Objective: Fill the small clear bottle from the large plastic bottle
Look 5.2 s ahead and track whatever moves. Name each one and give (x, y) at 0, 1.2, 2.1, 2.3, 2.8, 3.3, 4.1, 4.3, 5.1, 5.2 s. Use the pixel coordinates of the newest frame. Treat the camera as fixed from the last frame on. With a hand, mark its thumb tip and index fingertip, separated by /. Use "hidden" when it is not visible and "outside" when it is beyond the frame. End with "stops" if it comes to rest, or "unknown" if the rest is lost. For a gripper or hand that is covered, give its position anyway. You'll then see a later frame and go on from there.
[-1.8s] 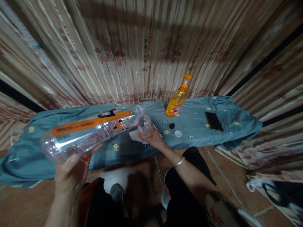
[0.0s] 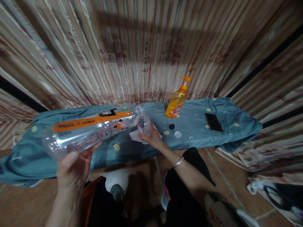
large clear plastic bottle with orange label: (91, 132) (90, 132) (91, 131) (92, 131) (95, 129) (98, 128) (99, 128) (97, 128) (96, 131) (95, 131)
left hand: (85, 146)/(74, 129) (85, 145)/(69, 123) (85, 145)/(76, 126) (87, 145)/(81, 128) (85, 145)/(73, 125) (83, 146)/(76, 127) (84, 147)/(74, 136) (83, 146)/(72, 135) (80, 147)/(72, 129) (79, 146)/(68, 129)

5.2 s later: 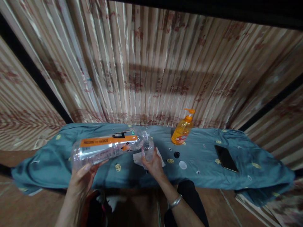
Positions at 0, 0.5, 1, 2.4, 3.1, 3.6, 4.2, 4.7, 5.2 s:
left hand: (93, 160)/(88, 142) (94, 161)/(84, 141) (92, 162)/(85, 144) (92, 161)/(86, 145) (91, 162)/(83, 146) (92, 162)/(84, 144) (93, 162)/(83, 143) (94, 161)/(87, 145) (93, 159)/(87, 144)

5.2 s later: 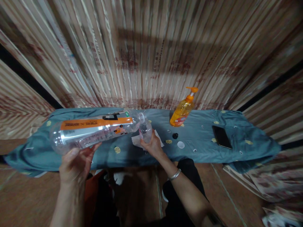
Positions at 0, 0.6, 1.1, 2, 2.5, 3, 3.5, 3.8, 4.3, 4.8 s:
left hand: (83, 144)/(76, 129) (82, 143)/(81, 132) (82, 144)/(78, 134) (85, 144)/(78, 135) (84, 142)/(83, 132) (85, 143)/(74, 125) (85, 142)/(80, 128) (85, 141)/(77, 125) (85, 140)/(83, 129) (84, 138)/(82, 130)

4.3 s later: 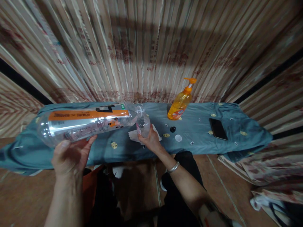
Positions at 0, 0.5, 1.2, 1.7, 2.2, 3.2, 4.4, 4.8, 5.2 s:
large clear plastic bottle with orange label: (87, 123) (88, 121) (91, 117) (91, 118) (90, 121) (95, 123) (90, 123) stops
left hand: (75, 137)/(72, 125) (74, 134)/(72, 126) (71, 128)/(69, 116) (73, 129)/(71, 117) (75, 132)/(76, 118) (80, 138)/(85, 126) (78, 138)/(82, 125) (76, 138)/(82, 124) (72, 140)/(74, 123)

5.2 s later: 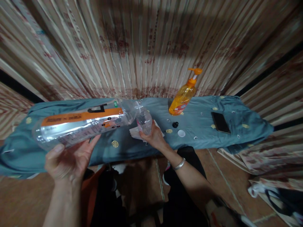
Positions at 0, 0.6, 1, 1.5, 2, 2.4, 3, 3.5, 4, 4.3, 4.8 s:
large clear plastic bottle with orange label: (84, 123) (86, 119) (87, 116) (86, 114) (85, 111) (86, 112) (82, 115) stops
left hand: (65, 142)/(67, 122) (68, 136)/(66, 121) (69, 132)/(62, 113) (65, 130)/(58, 114) (63, 124)/(62, 110) (61, 125)/(57, 108) (59, 131)/(50, 111) (62, 132)/(49, 115) (61, 135)/(52, 114) (64, 134)/(52, 113) (63, 134)/(51, 112)

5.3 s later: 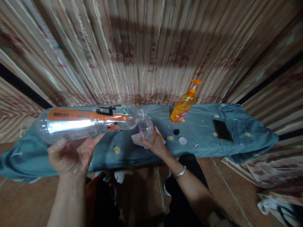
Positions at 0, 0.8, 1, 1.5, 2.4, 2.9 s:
large clear plastic bottle with orange label: (89, 123) (89, 124) (89, 124) (91, 126) (88, 135) (89, 137)
left hand: (73, 139)/(64, 116) (73, 140)/(64, 118) (74, 142)/(62, 119) (76, 144)/(62, 120) (79, 154)/(65, 131) (84, 155)/(67, 129)

